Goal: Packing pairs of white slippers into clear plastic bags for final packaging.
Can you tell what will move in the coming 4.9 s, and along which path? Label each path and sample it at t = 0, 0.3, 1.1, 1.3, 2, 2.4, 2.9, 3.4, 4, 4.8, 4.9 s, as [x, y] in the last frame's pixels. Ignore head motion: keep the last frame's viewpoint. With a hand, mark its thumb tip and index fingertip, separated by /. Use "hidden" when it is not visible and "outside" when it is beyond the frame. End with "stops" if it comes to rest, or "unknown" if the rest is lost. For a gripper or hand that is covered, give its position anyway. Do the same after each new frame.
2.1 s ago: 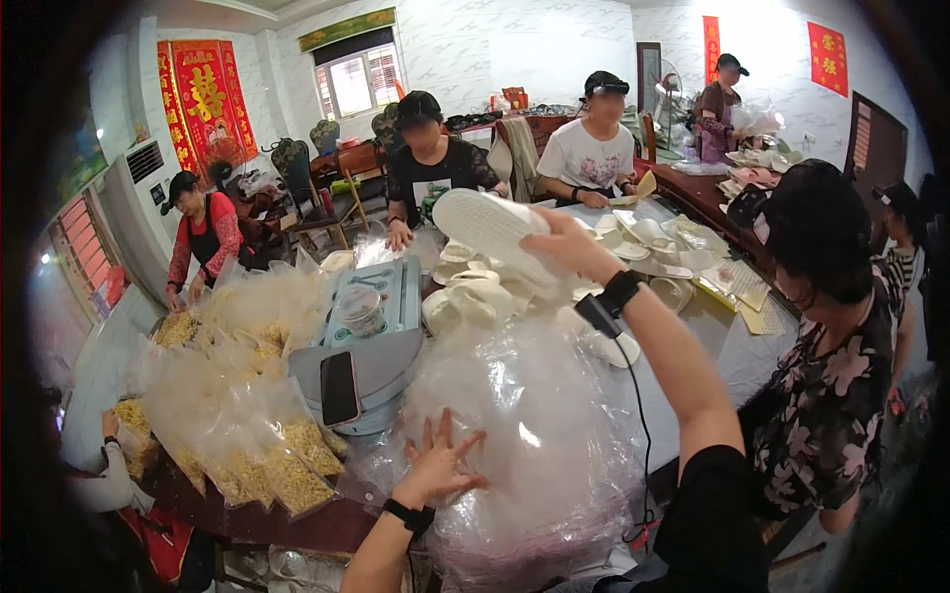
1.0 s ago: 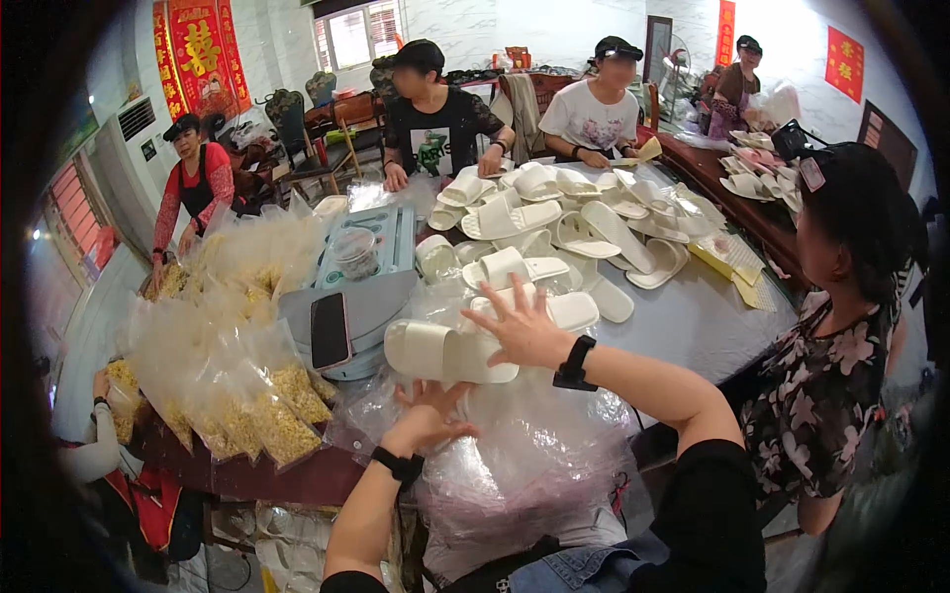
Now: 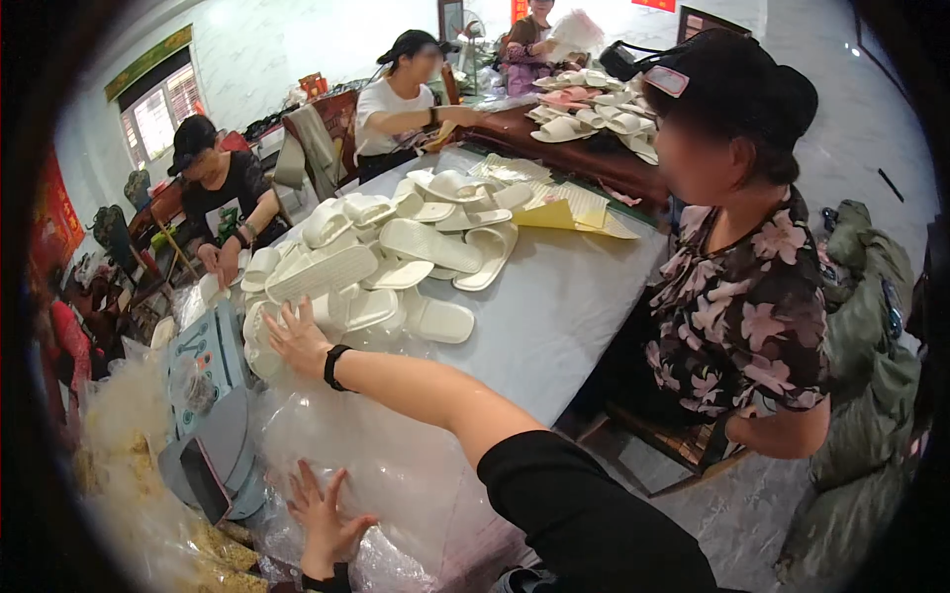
pair of white slippers: [279, 335] [289, 327] [336, 312] [336, 312] [331, 266] [462, 272] [487, 335] [500, 312] [614, 405] [521, 566] [517, 555]
left hand: [380, 524]/[342, 472] [392, 516]/[356, 465] [388, 518]/[361, 471] [410, 538]/[389, 496] [412, 538]/[389, 495] [412, 536]/[388, 493] [411, 541]/[386, 499] [431, 564]/[403, 526] [448, 565]/[425, 536] [380, 529]/[371, 525] [392, 528]/[381, 527]
right hand: [291, 350]/[271, 327] [309, 364]/[280, 339] [443, 462]/[392, 435] [400, 416]/[368, 392] [347, 269]/[328, 253] [500, 289]/[472, 261] [525, 339]/[509, 327] [523, 325]/[515, 317] [622, 440]/[615, 398] [578, 543]/[543, 552] [566, 543]/[533, 547]

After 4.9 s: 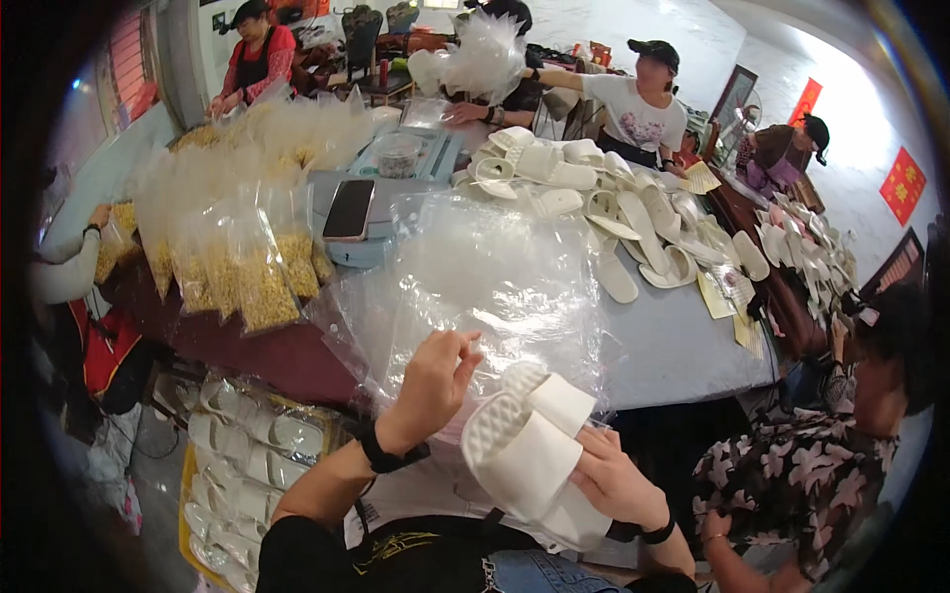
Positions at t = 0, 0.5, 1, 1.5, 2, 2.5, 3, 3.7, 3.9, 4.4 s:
pair of white slippers: [540, 452] [583, 399] [568, 394] [545, 392] [532, 390] [505, 298] [511, 298] [517, 317] stops
clear plastic bag: [497, 296] [495, 290] [495, 288] [494, 291] [496, 308] [497, 309] [500, 313] [516, 327] stops
left hand: [473, 357]/[468, 348] [491, 371]/[487, 366] [476, 374]/[477, 356] [484, 383]/[517, 334] [497, 418]/[546, 391] [517, 458]/[562, 432] [484, 418]/[512, 378] [422, 417]/[464, 406] [418, 421]/[461, 408] [444, 422]/[463, 405]
right hand: [571, 480]/[552, 459] [578, 416]/[578, 406] [566, 403]/[566, 391] [536, 402]/[535, 390] [531, 408]/[530, 395] [507, 337]/[506, 321] [507, 336]/[505, 305] [631, 382]/[632, 354] [610, 389]/[611, 350] [590, 394]/[578, 380]

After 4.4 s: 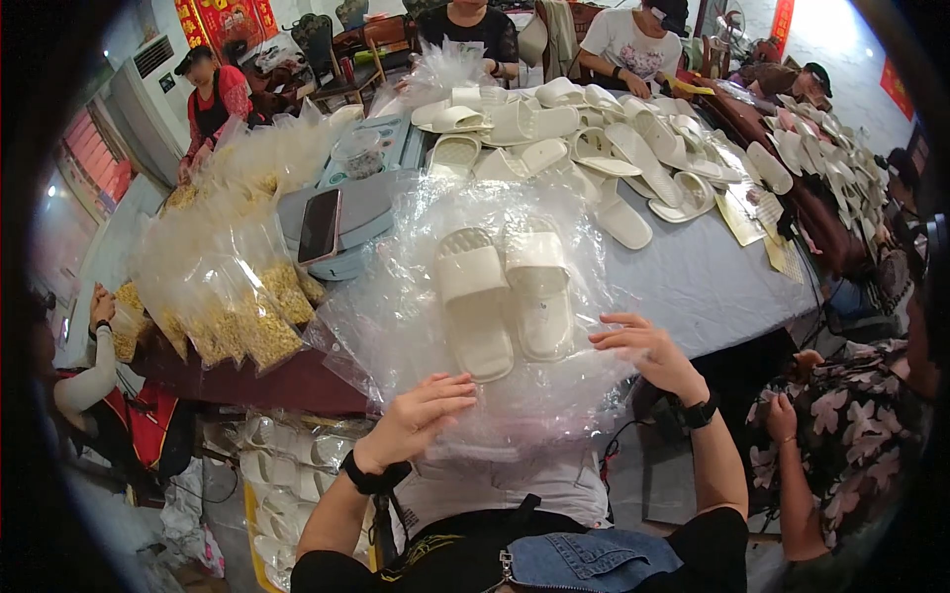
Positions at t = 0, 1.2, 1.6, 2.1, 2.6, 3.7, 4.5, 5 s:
pair of white slippers: [505, 299] [502, 292] [511, 296] [333, 385] [174, 500] [288, 511] hidden hidden
clear plastic bag: [508, 308] [500, 297] [503, 296] [339, 375] [182, 497] [290, 511] hidden hidden
left hand: [458, 422]/[474, 401] [515, 391]/[512, 329] [514, 346]/[517, 301] [341, 419]/[333, 365] [217, 532]/[186, 516] [325, 528]/[298, 506] [424, 436]/[426, 413] [479, 393]/[480, 340]
right hand: [612, 364]/[597, 350] [586, 307]/[585, 298] [595, 362]/[620, 276] [556, 340]/[542, 308] [554, 336]/[545, 301] [565, 340]/[553, 309] [540, 359]/[512, 327] [550, 297]/[532, 273]

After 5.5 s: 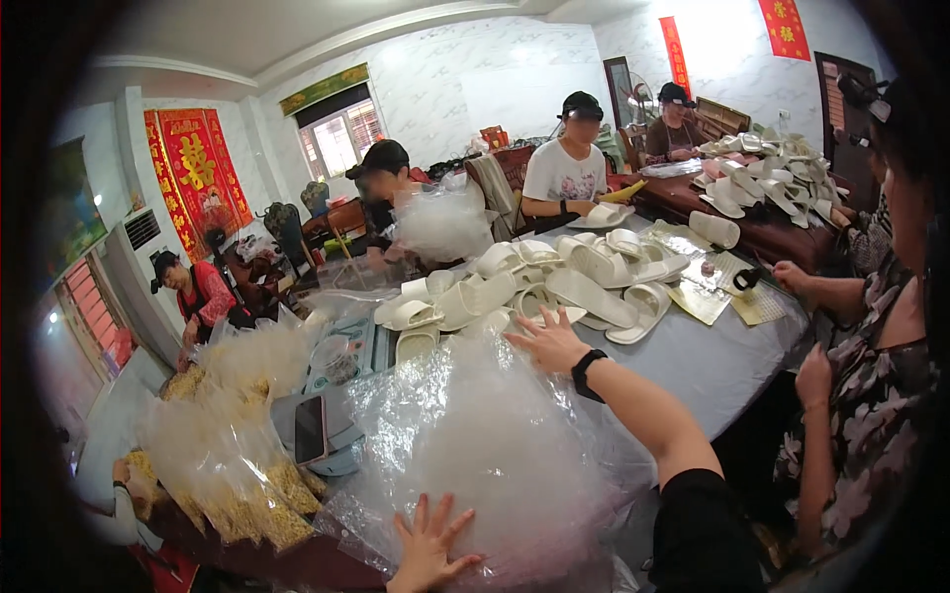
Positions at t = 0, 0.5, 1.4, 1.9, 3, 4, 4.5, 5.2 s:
pair of white slippers: [546, 326] [546, 332] [574, 349] [566, 344] [593, 423] [590, 426] [600, 433] [607, 370]
right hand: [543, 364]/[509, 333] [550, 361]/[536, 339] [624, 412]/[612, 410] [584, 331]/[565, 311] [605, 420]/[588, 417] [619, 425]/[590, 436] [640, 433]/[609, 441] [623, 355]/[614, 341]

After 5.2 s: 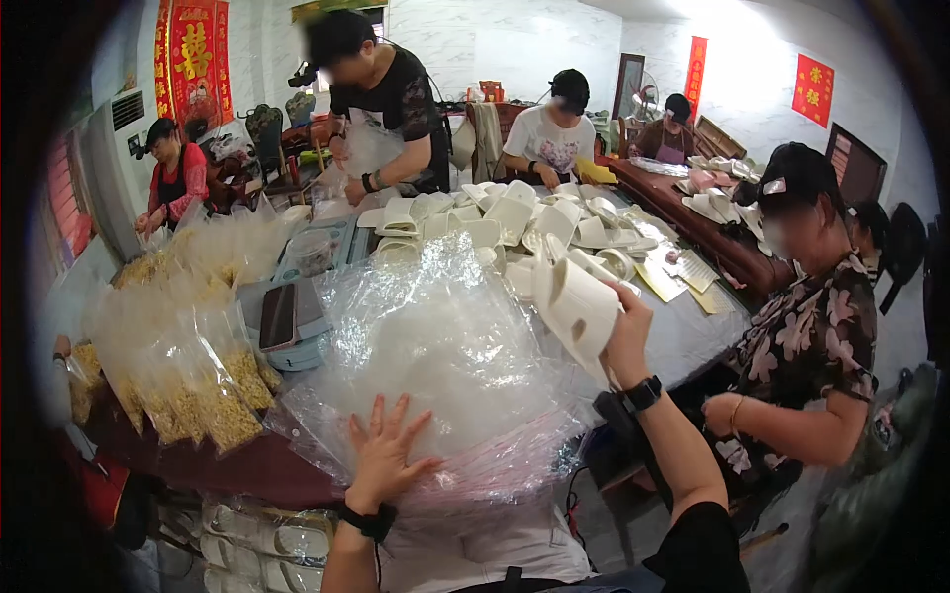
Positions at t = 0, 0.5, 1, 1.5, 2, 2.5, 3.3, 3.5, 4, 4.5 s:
right hand: [601, 296]/[595, 282] [568, 346]/[572, 310] [559, 356]/[548, 330] [552, 356]/[540, 338] stops

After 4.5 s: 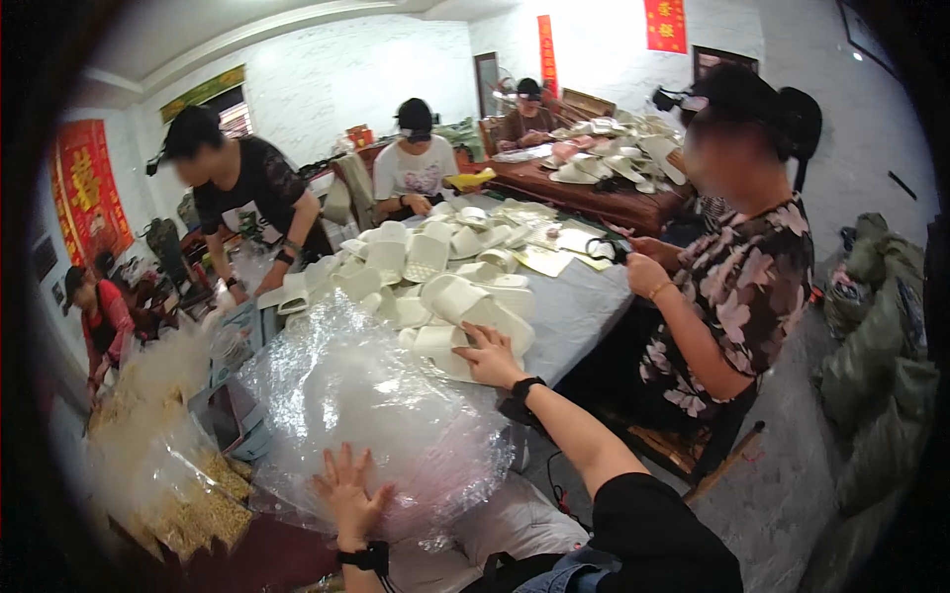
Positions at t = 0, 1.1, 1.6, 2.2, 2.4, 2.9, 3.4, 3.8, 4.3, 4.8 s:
pair of white slippers: [468, 326] [477, 331] [513, 324] [527, 307] [537, 322] [529, 369] [472, 461] [449, 427] [439, 421] [425, 424]
clear plastic bag: [378, 415] [378, 415] [362, 401] [364, 407] [361, 405] [365, 400] [357, 401] [355, 394] [358, 389] [359, 380]
left hand: [398, 483]/[368, 454] [408, 487]/[383, 452] [395, 477]/[365, 449] [375, 479]/[359, 453] [367, 468]/[349, 446] [384, 473]/[372, 453] [359, 453]/[357, 441] [377, 454]/[373, 431] [369, 463]/[365, 421] [403, 460]/[405, 418]
right hand: [469, 360]/[456, 353] [472, 348]/[470, 347] [524, 328]/[519, 321] [543, 313]/[542, 316] [559, 334]/[553, 324] [559, 386]/[549, 357] [538, 465]/[506, 467] [481, 448]/[479, 442] [460, 434]/[445, 425] [444, 439]/[433, 431]

